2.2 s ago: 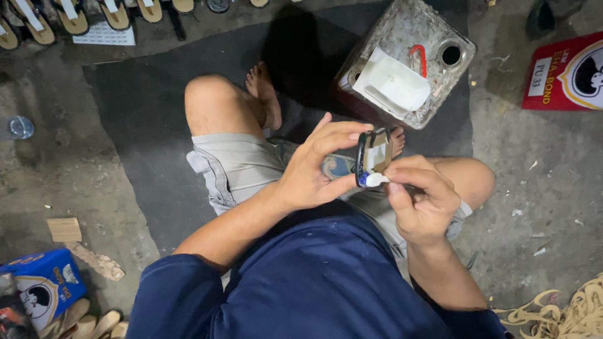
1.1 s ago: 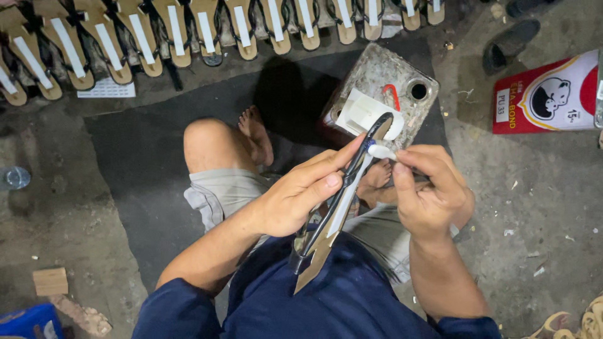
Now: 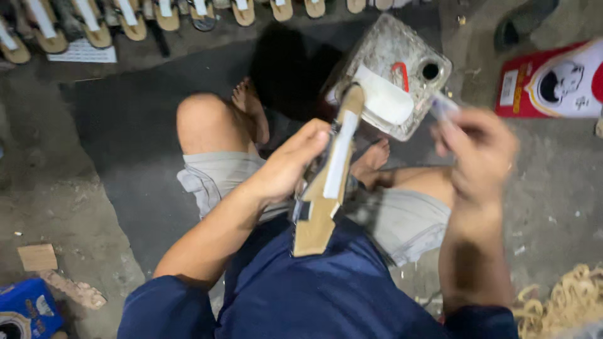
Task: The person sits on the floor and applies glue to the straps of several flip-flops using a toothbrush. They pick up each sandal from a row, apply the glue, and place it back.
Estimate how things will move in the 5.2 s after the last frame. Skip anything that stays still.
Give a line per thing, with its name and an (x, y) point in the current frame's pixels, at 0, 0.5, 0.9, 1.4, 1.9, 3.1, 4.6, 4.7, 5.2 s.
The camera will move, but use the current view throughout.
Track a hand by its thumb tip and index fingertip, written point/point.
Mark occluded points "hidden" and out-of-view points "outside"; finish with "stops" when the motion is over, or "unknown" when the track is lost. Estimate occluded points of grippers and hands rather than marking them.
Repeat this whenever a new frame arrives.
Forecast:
white and blue toothbrush: (452, 115) (428, 120) (398, 162) (386, 169) (387, 164) (429, 123) (375, 201) (374, 204) (369, 206)
black-strapped sandal with tan underside: (332, 169) (317, 169) (341, 184) (347, 191) (345, 190) (323, 163) (359, 140) stops
left hand: (326, 134)/(338, 141) (305, 136)/(322, 143) (332, 155)/(342, 165) (339, 158)/(347, 171) (334, 155)/(344, 166) (304, 149)/(330, 148) (344, 165)/(349, 140) (345, 164)/(350, 137) (343, 157)/(351, 133)
right hand: (442, 128)/(444, 118) (405, 117)/(406, 112) (396, 163)/(399, 154) (386, 170)/(391, 163) (387, 168)/(392, 160) (406, 115)/(406, 108) (368, 200)/(373, 193) (368, 201)/(373, 195) (368, 208)/(372, 202)

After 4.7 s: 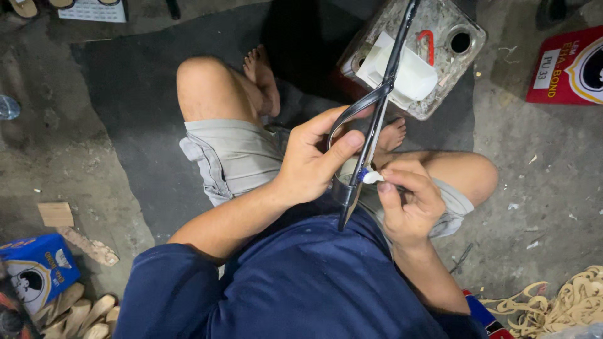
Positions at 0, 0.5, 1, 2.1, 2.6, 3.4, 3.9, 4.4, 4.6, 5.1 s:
white and blue toothbrush: (388, 183) (383, 185) (535, 223) (522, 242) (463, 131) (544, 115) (567, 122) (591, 69) (515, 110) (513, 103)
black-strapped sandal with tan underside: (379, 111) (376, 113) (397, 151) (381, 153) (384, 84) (416, 135) (416, 159) (272, 50) outside outside
left hand: (360, 138)/(367, 108) (359, 130)/(369, 103) (371, 157)/(386, 136) (352, 130)/(374, 124) (329, 90)/(353, 64) (336, 134)/(345, 96) (359, 132)/(385, 80) (329, 75)/(247, 1) outside outside
right hand: (382, 180)/(388, 173) (382, 188)/(387, 181) (471, 191)/(484, 181) (467, 241)/(497, 219) (423, 130)/(442, 81) (449, 115)/(578, 17) (457, 128)/(595, 5) (522, 60)/outside (502, 90)/(547, 76) (499, 86)/(523, 77)

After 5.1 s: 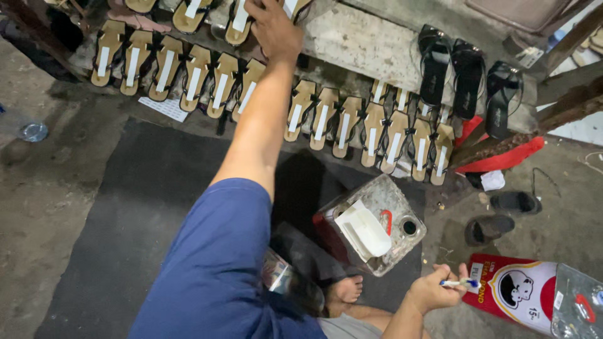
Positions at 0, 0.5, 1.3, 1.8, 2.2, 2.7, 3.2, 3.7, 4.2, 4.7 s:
white and blue toothbrush: (457, 283) (454, 280) (453, 275) (436, 275) (325, 262) (320, 271) (360, 286) (415, 270) (375, 291) (408, 266)
black-strapped sandal with tan underside: (290, 9) (290, 5) (284, 3) (336, 44) (336, 44) (336, 44) (336, 44) (336, 44) hidden hidden
black-strapped sandal with tan underside: (433, 66) (433, 66) (433, 66) (433, 66) (433, 66) (433, 66) (433, 66) (494, 253) (292, 266) (377, 212)
left hand: (292, 24)/outside (295, 24)/outside (308, 23)/outside (313, 186)/(307, 170) (336, 210)/(333, 194) (320, 201)/(316, 187) (417, 96)/(414, 109) (365, 234)/(360, 240) (326, 230)/(334, 220) (330, 256)/(333, 218)
right hand: (447, 268)/(462, 266) (443, 266)/(457, 265) (440, 263)/(454, 258) (419, 262)/(430, 253) (322, 267)/(324, 271) (322, 282)/(324, 284) (351, 300)/(353, 289) (395, 266)/(389, 264) (336, 302)/(355, 301) (394, 279)/(396, 274)

